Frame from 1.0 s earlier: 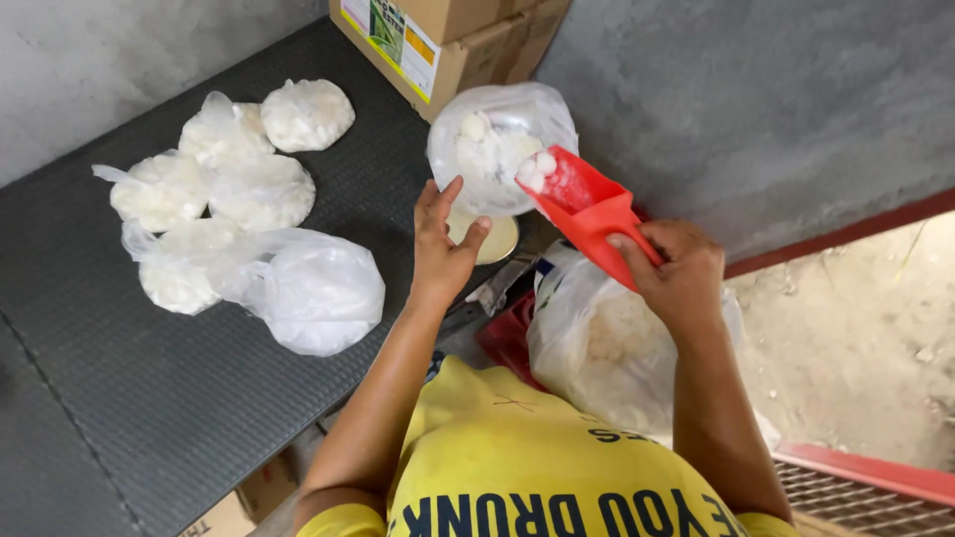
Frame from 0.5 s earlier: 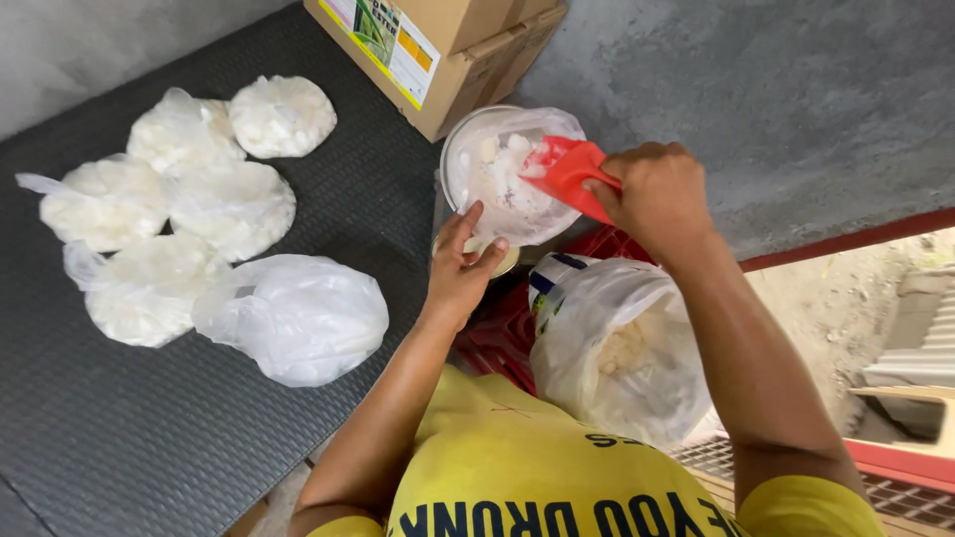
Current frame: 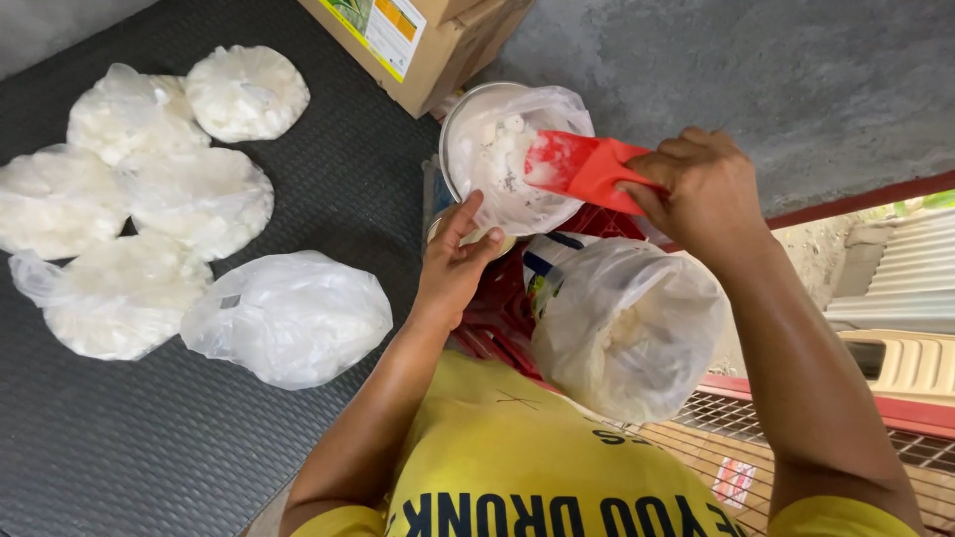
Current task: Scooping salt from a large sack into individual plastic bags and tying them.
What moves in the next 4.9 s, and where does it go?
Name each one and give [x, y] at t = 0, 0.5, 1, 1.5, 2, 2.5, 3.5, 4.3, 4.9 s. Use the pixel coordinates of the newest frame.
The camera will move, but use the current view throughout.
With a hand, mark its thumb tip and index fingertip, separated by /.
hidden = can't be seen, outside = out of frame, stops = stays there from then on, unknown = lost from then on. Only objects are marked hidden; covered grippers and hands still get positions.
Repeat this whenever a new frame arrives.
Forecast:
red plastic scoop: [588, 169] [592, 159] [602, 153] [671, 193] [756, 331] [755, 375] [671, 319] [712, 356] [773, 393]
left hand: [500, 237]/[484, 199] [503, 231]/[488, 191] [511, 225]/[493, 181] [520, 236]/[496, 187] [610, 339]/[596, 288] [640, 383]/[647, 336] [646, 386]/[643, 349] [659, 381]/[662, 335] [650, 388]/[649, 332]
right hand: [625, 187]/[637, 172] [625, 174]/[630, 154] [638, 170]/[646, 152] [719, 223]/[729, 204] [793, 362]/[796, 359] [786, 405]/[795, 400] [678, 333]/[685, 322] [727, 385]/[736, 373] [802, 439]/[820, 428]

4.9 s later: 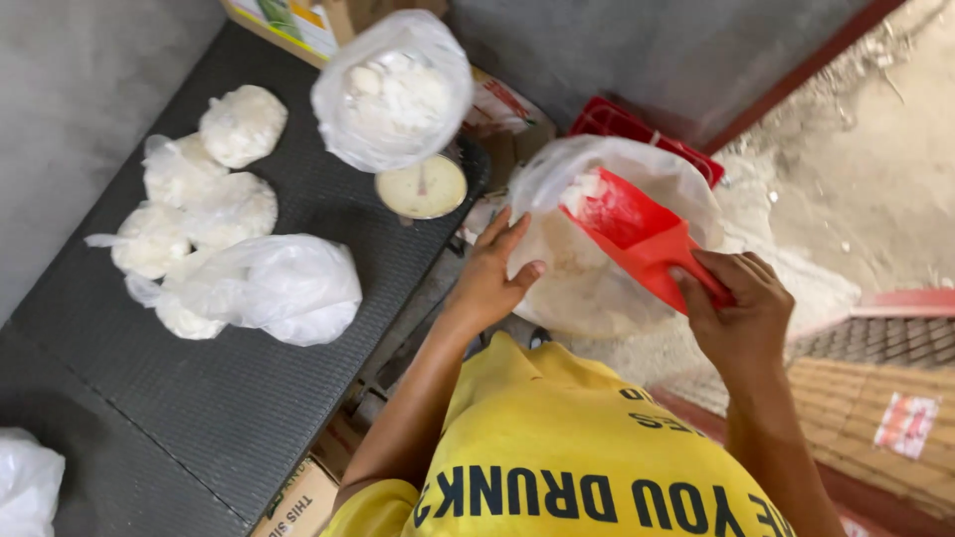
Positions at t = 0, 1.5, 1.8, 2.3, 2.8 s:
red plastic scoop: [639, 234] [394, 78] [407, 86] [427, 88] [486, 152]
left hand: [539, 266]/[524, 215] [395, 182]/[379, 151] [394, 183]/[378, 149] [395, 186]/[380, 153] [440, 224]/[403, 174]
right hand: [681, 273]/[696, 255] [421, 89]/[424, 76] [422, 91]/[438, 84] [452, 101]/[453, 81] [524, 165]/[534, 149]

